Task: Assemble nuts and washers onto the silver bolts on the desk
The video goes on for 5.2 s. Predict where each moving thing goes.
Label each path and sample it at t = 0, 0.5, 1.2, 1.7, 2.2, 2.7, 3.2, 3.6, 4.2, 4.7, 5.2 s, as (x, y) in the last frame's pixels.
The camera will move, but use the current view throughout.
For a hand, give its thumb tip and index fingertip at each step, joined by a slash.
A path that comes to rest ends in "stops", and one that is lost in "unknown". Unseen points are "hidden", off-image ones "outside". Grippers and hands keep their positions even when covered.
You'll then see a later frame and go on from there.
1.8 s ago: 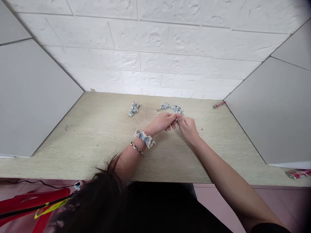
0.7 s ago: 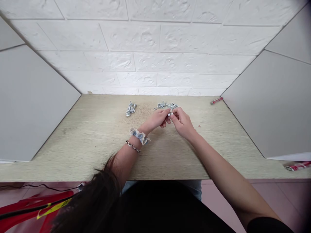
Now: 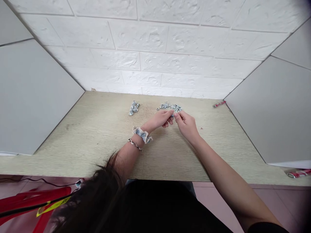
right hand: (175, 114)/(177, 121) (178, 112)/(178, 118) (175, 117)/(178, 115) (173, 118)/(174, 114) (176, 113)/(175, 124) (175, 115)/(177, 114) (173, 118)/(176, 114) (173, 118)/(174, 117) (175, 119)/(178, 114) (173, 119)/(176, 114) (175, 112)/(174, 123)

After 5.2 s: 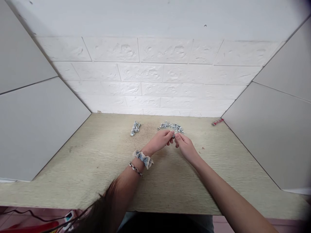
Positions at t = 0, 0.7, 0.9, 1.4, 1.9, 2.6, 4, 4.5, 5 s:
left hand: (175, 131)/(173, 141) (176, 135)/(176, 137) (175, 134)/(175, 137) (175, 134)/(173, 136) (176, 135)/(176, 137) (176, 133)/(174, 135) (178, 135)/(176, 136) (179, 134)/(176, 135) (175, 133)/(174, 134)
right hand: (175, 133)/(175, 143) (176, 138)/(177, 135) (179, 132)/(178, 141) (176, 133)/(176, 139) (180, 131)/(180, 141) (178, 137)/(177, 133) (178, 138)/(178, 136) (180, 131)/(180, 142) (177, 136)/(179, 132)

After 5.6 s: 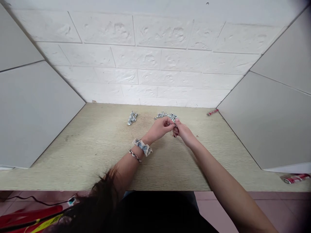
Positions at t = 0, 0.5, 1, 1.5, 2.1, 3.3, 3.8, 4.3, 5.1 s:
right hand: (176, 117)/(176, 131) (175, 118)/(173, 126) (174, 120)/(173, 123) (177, 117)/(175, 128) (176, 118)/(175, 129) (176, 116)/(179, 129) (174, 123)/(177, 122) (177, 127)/(175, 118) (168, 129)/(168, 132)

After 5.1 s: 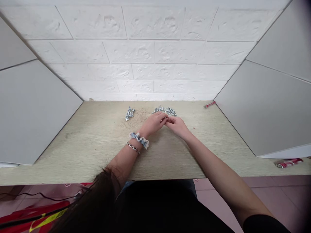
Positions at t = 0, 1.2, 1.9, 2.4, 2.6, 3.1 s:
left hand: (167, 119)/(169, 120) (150, 105)/(149, 112) (163, 120)/(161, 121) (157, 122)/(158, 124) (157, 121)/(158, 123) (176, 127)/(174, 130)

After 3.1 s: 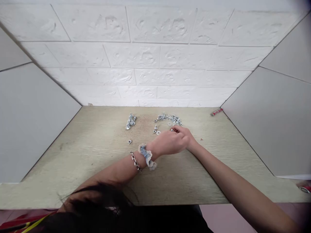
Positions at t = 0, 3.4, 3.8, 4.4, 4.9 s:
silver bolt with nut and washer: hidden (127, 128) (128, 128) (129, 126) (149, 121)

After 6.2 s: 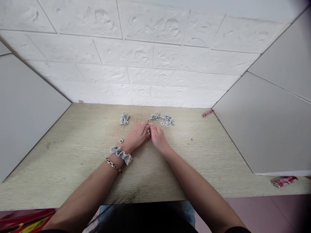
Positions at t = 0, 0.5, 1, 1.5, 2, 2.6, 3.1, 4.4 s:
left hand: (150, 126)/(149, 130) (150, 123)/(148, 132) (145, 120)/(146, 127) (149, 123)/(148, 131) stops
right hand: (151, 124)/(149, 133) (149, 126)/(150, 129) (148, 125)/(150, 126) (148, 125)/(149, 124) (150, 123)/(148, 133) (150, 129)/(148, 127) (150, 124)/(150, 130) (150, 124)/(151, 129)

